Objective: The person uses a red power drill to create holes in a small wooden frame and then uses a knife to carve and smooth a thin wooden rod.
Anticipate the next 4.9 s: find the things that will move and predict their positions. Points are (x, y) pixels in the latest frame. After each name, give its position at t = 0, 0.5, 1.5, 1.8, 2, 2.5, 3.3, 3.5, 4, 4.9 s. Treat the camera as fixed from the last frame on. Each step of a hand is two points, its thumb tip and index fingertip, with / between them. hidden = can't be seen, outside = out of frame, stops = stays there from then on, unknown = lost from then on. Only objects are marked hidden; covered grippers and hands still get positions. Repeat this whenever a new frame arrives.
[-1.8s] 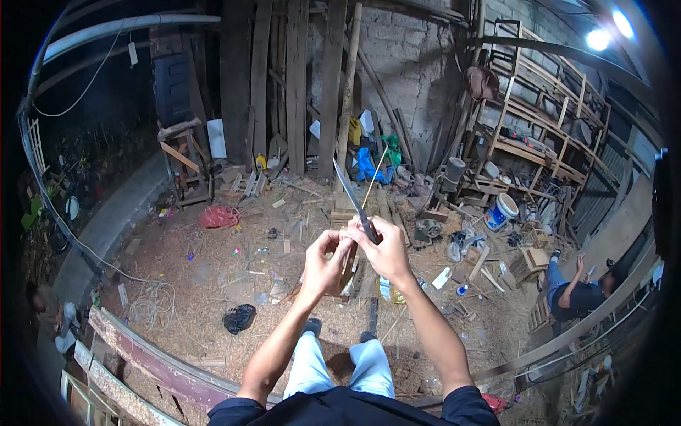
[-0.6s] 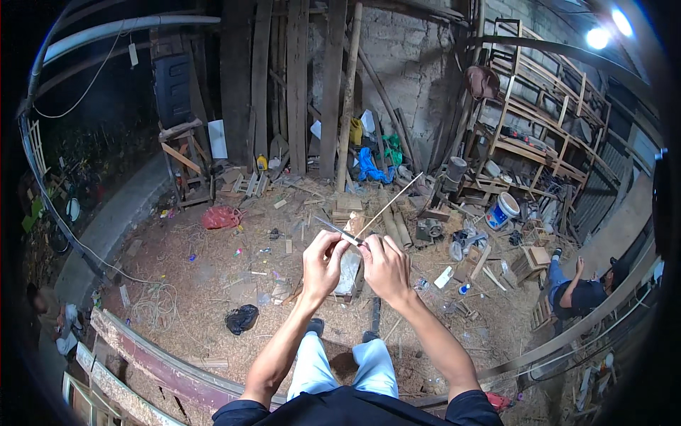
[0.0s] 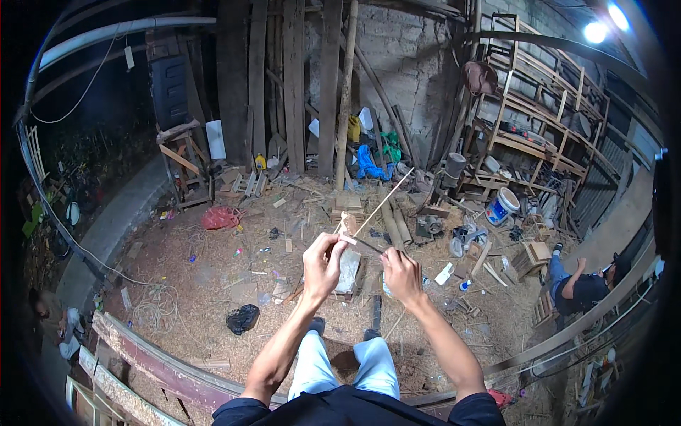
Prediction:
knife with black handle: (375, 249) (383, 222) (411, 223) (370, 203) (370, 205) (377, 245) (385, 207) (364, 217) (364, 220) (364, 224)
small wooden frame with dowel bars: (346, 230) (346, 232) (350, 230) (336, 235) (349, 243) (343, 266) (343, 261) (340, 261) (344, 241) (347, 241)
thin wooden dowel offcut: (384, 200) (398, 208) hidden hidden hidden hidden hidden hidden hidden hidden
left hand: (345, 243)/(343, 240) (350, 246)/(346, 241) (348, 244)/(345, 240) (346, 250)/(342, 247) (343, 255)/(341, 252) (315, 239)/(324, 238) (345, 256)/(335, 230) (343, 256)/(338, 229) (349, 246)/(337, 228) (346, 246)/(343, 233)
right hand: (384, 257)/(388, 258) (357, 248)/(363, 239) (373, 237)/(367, 237) (364, 230)/(370, 241) (372, 228)/(381, 240) (368, 267)/(364, 269) (371, 227)/(377, 234) (366, 236)/(367, 237) (361, 237)/(365, 235) (355, 243)/(366, 245)

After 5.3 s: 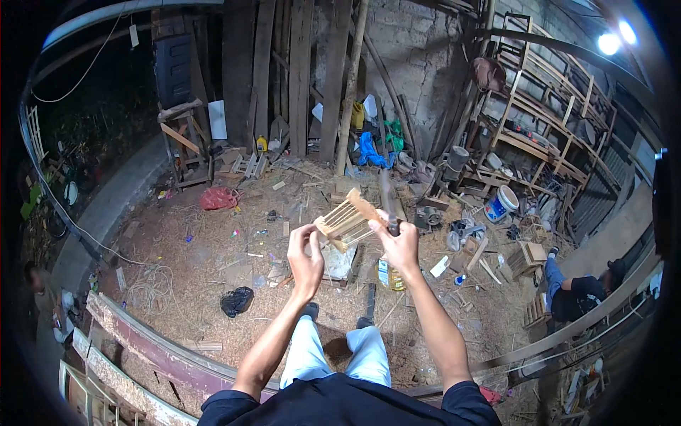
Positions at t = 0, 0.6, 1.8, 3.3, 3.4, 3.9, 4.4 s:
knife with black handle: (389, 206) (411, 215) (399, 220) (378, 218) (379, 218) (395, 214) (406, 220)
left hand: (317, 234)/(316, 227) (314, 239)/(311, 229) (327, 238)/(327, 236) (330, 244)/(322, 231) (330, 245)/(322, 231) (319, 237)/(311, 222) (315, 232)/(302, 214)
right hand: (371, 222)/(378, 215) (387, 227)/(392, 219) (377, 225)/(378, 219) (354, 237)/(354, 227) (354, 238)/(354, 226) (366, 234)/(365, 224) (376, 232)/(380, 228)

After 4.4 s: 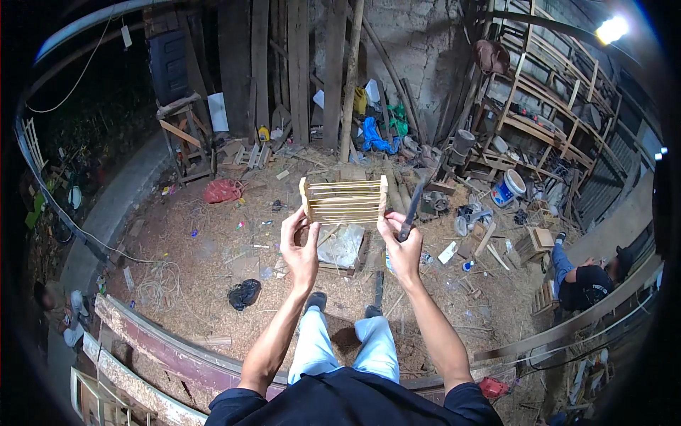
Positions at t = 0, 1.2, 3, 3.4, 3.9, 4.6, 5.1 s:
knife with black handle: (413, 210) (415, 198) (428, 202) (431, 200) (419, 206) (417, 211) (395, 219)
small wooden frame with dowel bars: (344, 202) (357, 205) (367, 206) (367, 204) (363, 213) (361, 215) (348, 224)
left hand: (317, 224)/(303, 207) (324, 229)/(314, 220) (335, 231)/(326, 207) (336, 231)/(325, 209) (345, 243)/(329, 208) (334, 229)/(328, 211) (313, 218)/(328, 220)
right hand: (381, 223)/(386, 218) (400, 213)/(397, 226) (404, 220)/(404, 205) (405, 219)/(405, 205) (398, 226)/(397, 215) (395, 225)/(396, 215) (375, 242)/(378, 229)

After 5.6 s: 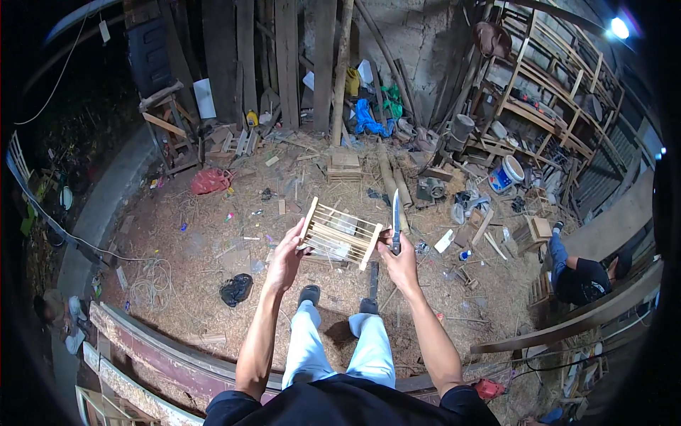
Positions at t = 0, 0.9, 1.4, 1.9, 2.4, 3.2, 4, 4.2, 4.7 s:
knife with black handle: (396, 223) (392, 217) (382, 240) (374, 281) (368, 277) (344, 265) (361, 269) (350, 297) (341, 317)
small wooden frame with dowel bars: (339, 234) (337, 240) (340, 260) (345, 279) (351, 261) (336, 238) stops
thin wooden rod: hidden hidden hidden (325, 251) (325, 251) (327, 265) (353, 262) (356, 262) (371, 267)
left hand: (297, 236)/(303, 220) (297, 232)/(311, 242) (305, 250)/(311, 261) (324, 295)/(322, 286) (329, 265)/(327, 261) (329, 276)/(329, 279) (334, 310)/(342, 308) (336, 316)/(341, 307) (350, 327)/(353, 311)
right hand: (377, 244)/(383, 235) (379, 232)/(377, 234) (375, 256)/(375, 265) (363, 294)/(369, 292) (360, 275)/(364, 275) (340, 271)/(338, 275) (349, 283)/(348, 284) (350, 302)/(355, 301) (358, 310)/(363, 308)

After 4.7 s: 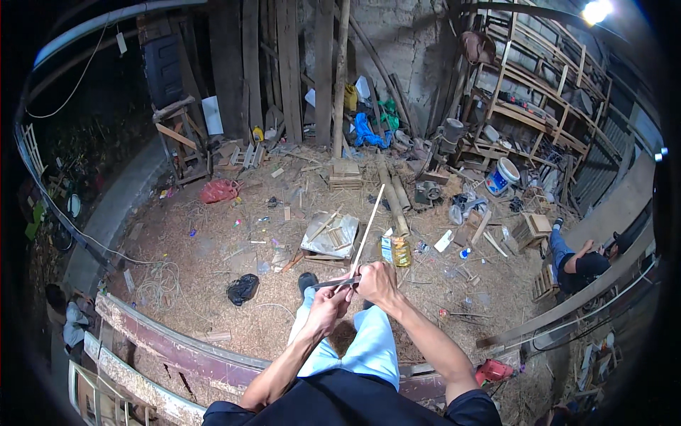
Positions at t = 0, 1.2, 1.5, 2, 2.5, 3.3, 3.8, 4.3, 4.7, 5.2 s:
knife with black handle: (340, 282) (367, 263) (393, 248) (372, 259) (370, 261) (373, 277) (383, 251) (369, 278) (340, 310) (350, 290)
thin wooden rod: (366, 234) (356, 252) (367, 261) (364, 274) (359, 272) (314, 251) (324, 281) (345, 271) (351, 291) (347, 288)
left hand: (348, 287)/(352, 274) (340, 289)/(346, 280) (345, 294)/(351, 288) (345, 302)/(350, 297) (338, 309)/(344, 305) (332, 275)/(332, 270) (277, 274)/(287, 291) (322, 308)/(331, 304) (326, 323)/(334, 321) (322, 321)/(331, 318)
right hand: (356, 275)/(361, 275) (377, 258)/(379, 260) (403, 248)/(402, 252) (377, 262)/(379, 267) (388, 251)/(388, 254) (355, 293)/(354, 294) (378, 253)/(377, 251) (360, 282)/(364, 281) (343, 313)/(349, 313) (357, 295)/(362, 297)

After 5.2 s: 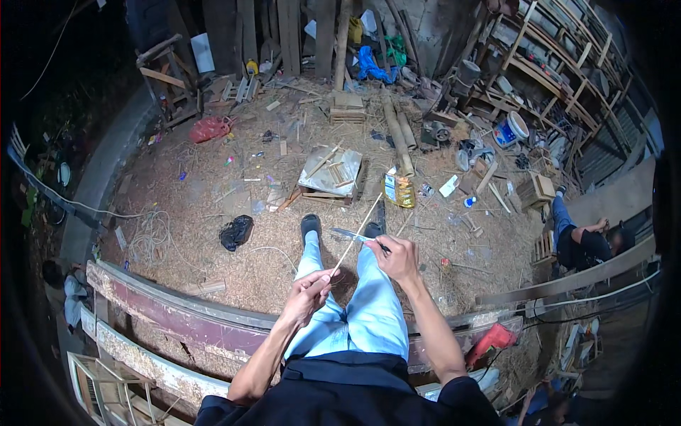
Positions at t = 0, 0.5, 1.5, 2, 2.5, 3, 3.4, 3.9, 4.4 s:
knife with black handle: (360, 237) (349, 247) (358, 246) (374, 216) (426, 209) (400, 210) (375, 214) (359, 245) (352, 248)
thin wooden rod: (356, 235) (363, 232) (370, 230) (371, 230) (347, 223) (376, 235) (376, 215) (383, 227) (375, 223)
left hand: (328, 276)/(337, 271) (334, 273)/(343, 270) (344, 267)/(342, 275) (343, 264)/(340, 269) (324, 259)/(323, 263) (349, 263)/(347, 269) (351, 257)/(350, 265) (361, 259)/(358, 262) (347, 260)/(345, 264)
right hand: (368, 245)/(373, 247) (363, 250)/(370, 249) (361, 259)/(372, 253) (384, 228)/(395, 233) (429, 214)/(428, 219) (399, 224)/(400, 227) (396, 226)/(397, 226) (372, 249)/(379, 251) (372, 244)/(380, 247)

